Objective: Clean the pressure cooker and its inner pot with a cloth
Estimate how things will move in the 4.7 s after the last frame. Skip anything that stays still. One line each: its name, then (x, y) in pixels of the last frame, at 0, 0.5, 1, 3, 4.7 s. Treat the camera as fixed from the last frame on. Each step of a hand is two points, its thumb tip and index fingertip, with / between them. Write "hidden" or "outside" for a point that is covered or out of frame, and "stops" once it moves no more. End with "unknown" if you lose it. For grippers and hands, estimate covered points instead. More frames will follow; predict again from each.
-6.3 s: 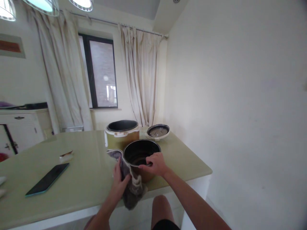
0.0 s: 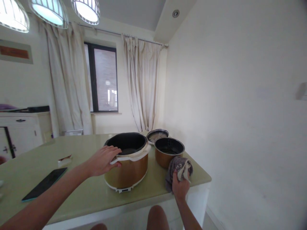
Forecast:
gray patterned cloth: (179, 171) (143, 134) (136, 140) (133, 149) (128, 154)
gold and white pressure cooker body: (127, 162) (125, 166) hidden (126, 169) (126, 169)
left hand: (120, 162)/(121, 154) (117, 138)/(117, 137) unknown
right hand: (176, 169)/(179, 167) (139, 143)/(144, 136) (125, 142)/(124, 142) (130, 148)/(130, 150) (127, 162)/(129, 163)

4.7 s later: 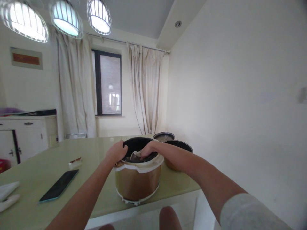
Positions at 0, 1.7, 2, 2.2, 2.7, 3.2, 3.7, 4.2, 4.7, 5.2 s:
gray patterned cloth: (137, 157) hidden (138, 154) (143, 149) (137, 154) (136, 153) (132, 147) (128, 142) (131, 153) (148, 150)
left hand: (125, 145)/(124, 146) (124, 146)/(124, 146) (129, 147)/(131, 143) (135, 149)/(134, 146) (139, 154)/(138, 155) (134, 161)/(133, 160) unknown

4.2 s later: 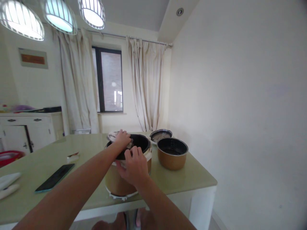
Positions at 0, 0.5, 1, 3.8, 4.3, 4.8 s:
gray patterned cloth: (120, 139) (120, 151) (141, 148) hidden (137, 151) (123, 145)
left hand: (131, 144)/(131, 145) (128, 154)/(123, 152) (140, 151)/(142, 146) unknown
right hand: (117, 162)/(126, 157) (122, 159)/(126, 157) (123, 160)/(128, 165) (126, 164)/(128, 165) stops

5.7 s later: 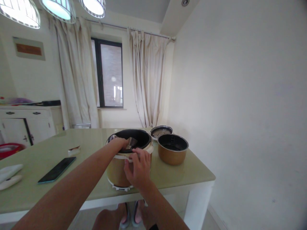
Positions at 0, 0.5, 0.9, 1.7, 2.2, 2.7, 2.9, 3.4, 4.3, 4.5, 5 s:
gray patterned cloth: (128, 143) (130, 147) (139, 141) (132, 144) (125, 139) (137, 143) (137, 139) (124, 147) (121, 146) (130, 141) (123, 140)
gold and white pressure cooker body: (128, 160) (128, 159) (129, 157) (129, 149) stops
left hand: (126, 151)/(129, 144) (127, 153)/(128, 154) (142, 143)/(145, 144) (139, 145)/(140, 147) (124, 141)/(126, 141) (139, 145)/(137, 148) (138, 140)/(139, 140) (128, 149)/(124, 149) (121, 149)/(121, 147) (135, 145)/(135, 146) (120, 144)/(123, 143)
right hand: (128, 160)/(130, 159) (129, 160)/(130, 159) (123, 159)/(129, 153) (124, 156)/(132, 148) (126, 154)/(134, 145) (127, 151)/(135, 144) stops

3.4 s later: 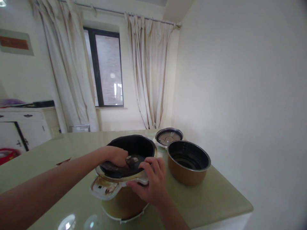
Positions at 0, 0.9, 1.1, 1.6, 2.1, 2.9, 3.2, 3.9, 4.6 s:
gray patterned cloth: (124, 165) (121, 164) (133, 159) (123, 154) (134, 167) (129, 167) (135, 149) (129, 169) (114, 160)
left hand: (130, 170)/(124, 168) (120, 170)/(120, 165) (140, 166)/(139, 166) (119, 160)/(124, 158) (143, 166)/(146, 165) (134, 174)/(131, 174) (139, 155)/(145, 154) (141, 170)/(142, 173) (122, 165)/(123, 164)

